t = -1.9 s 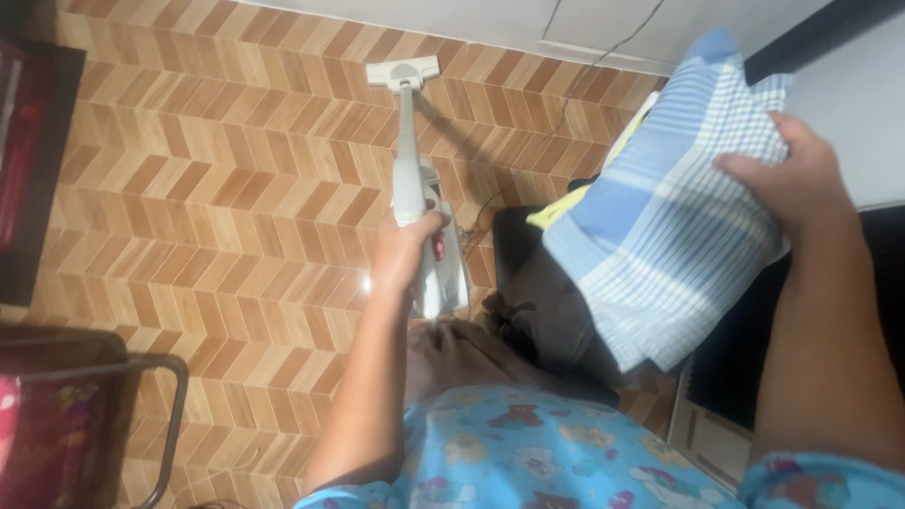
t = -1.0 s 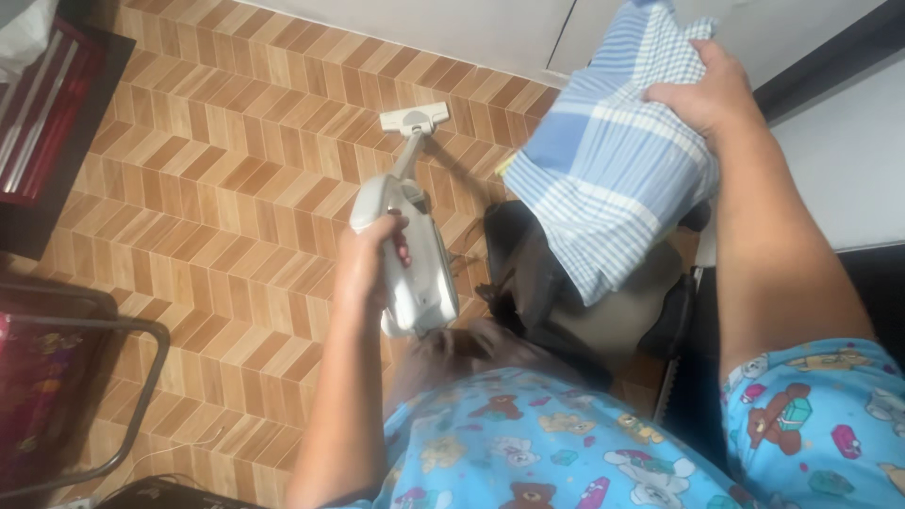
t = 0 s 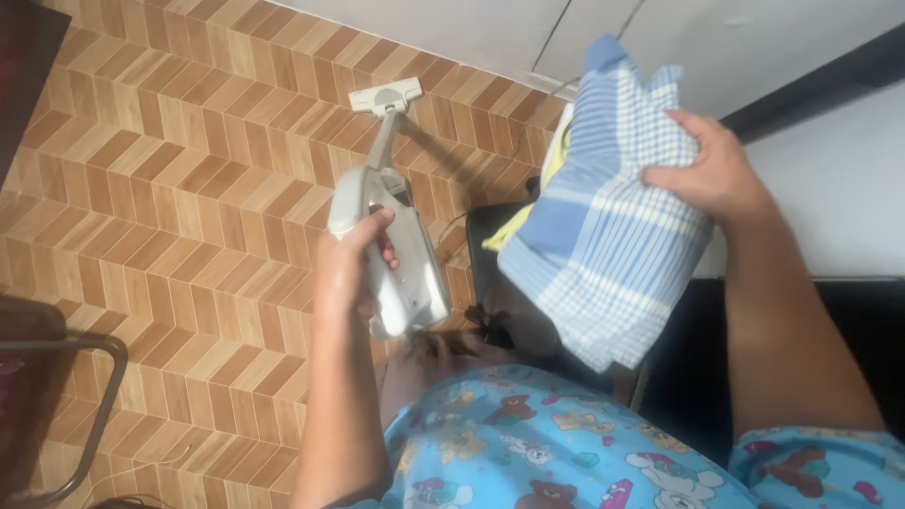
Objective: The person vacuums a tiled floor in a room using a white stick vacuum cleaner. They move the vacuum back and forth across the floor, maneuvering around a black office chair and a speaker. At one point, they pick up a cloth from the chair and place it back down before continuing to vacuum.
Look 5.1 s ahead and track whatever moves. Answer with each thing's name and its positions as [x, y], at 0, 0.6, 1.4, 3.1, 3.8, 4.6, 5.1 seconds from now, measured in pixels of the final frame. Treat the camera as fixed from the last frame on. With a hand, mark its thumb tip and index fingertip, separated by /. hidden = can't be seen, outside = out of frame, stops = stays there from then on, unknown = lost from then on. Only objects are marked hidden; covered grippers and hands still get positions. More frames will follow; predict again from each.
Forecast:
white stick vacuum cleaner: [382, 215] [400, 212] [401, 223] [414, 242] [410, 247] [328, 258] [293, 217]
black and grey office chair: [526, 304] [556, 290] [530, 303] hidden [575, 246] [545, 249] [531, 245]
blue and white plaid cloth: [608, 219] [622, 168] [627, 229] hidden [681, 82] stops
left hand: [385, 215]/[386, 213] [417, 220]/[408, 209] [433, 246]/[421, 235] [443, 265]/[423, 245] [455, 267]/[436, 251] [349, 285]/[340, 268] [295, 227]/[298, 221]
right hand: [650, 177]/[674, 119] [671, 109]/[691, 52] [691, 186]/[719, 124] unknown

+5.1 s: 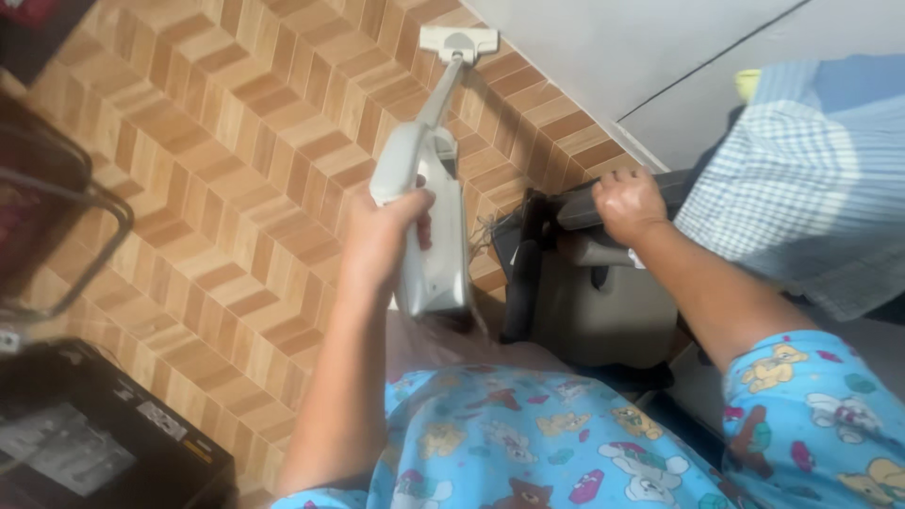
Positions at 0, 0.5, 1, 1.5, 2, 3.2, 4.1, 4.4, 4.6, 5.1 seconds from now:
white stick vacuum cleaner: [424, 184] [414, 99] [402, 49] [407, 11] [418, 13] [382, 156] [298, 257] [301, 314] [307, 295] [329, 166]
black and grey office chair: [605, 283] [607, 263] [618, 244] [611, 246] [603, 216] [562, 215] stops
left hand: [426, 195]/[424, 188] [419, 87]/[423, 77] [396, 41]/[413, 31] [386, 31]/[406, 26] [409, 56]/[426, 52] [376, 176]/[378, 156] [309, 316]/[332, 295] [316, 419]/[346, 358] [339, 382]/[353, 343] [345, 229]/[357, 227]
right hand: [611, 203]/[608, 197] [593, 222]/[594, 204] [649, 196]/[674, 246] [633, 205]/[645, 228] [672, 112]/[673, 129] [413, 198]/[409, 174] [312, 308]/[341, 268] [318, 358]/[354, 315] [305, 330]/[349, 299] [324, 197]/[362, 185]

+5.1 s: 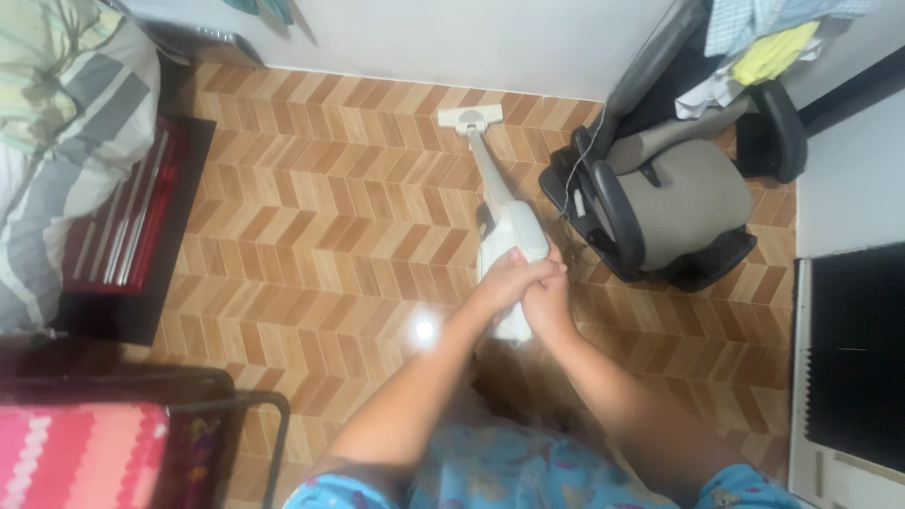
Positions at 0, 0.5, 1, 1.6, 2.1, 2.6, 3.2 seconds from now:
white stick vacuum cleaner: [509, 229] [507, 236] [575, 420] [549, 283] [602, 318] [605, 260] [676, 315]
left hand: [557, 268]/[556, 265] [548, 271]/[553, 272] outside [605, 354]/[591, 365] [687, 444]/[690, 353] [668, 309]/[638, 281] [773, 353]/[730, 339]
right hand: [519, 255]/[536, 231] [515, 256]/[536, 234] outside [573, 331]/[579, 323] [666, 434]/[671, 426] [646, 349]/[639, 328] [784, 419]/[757, 377]

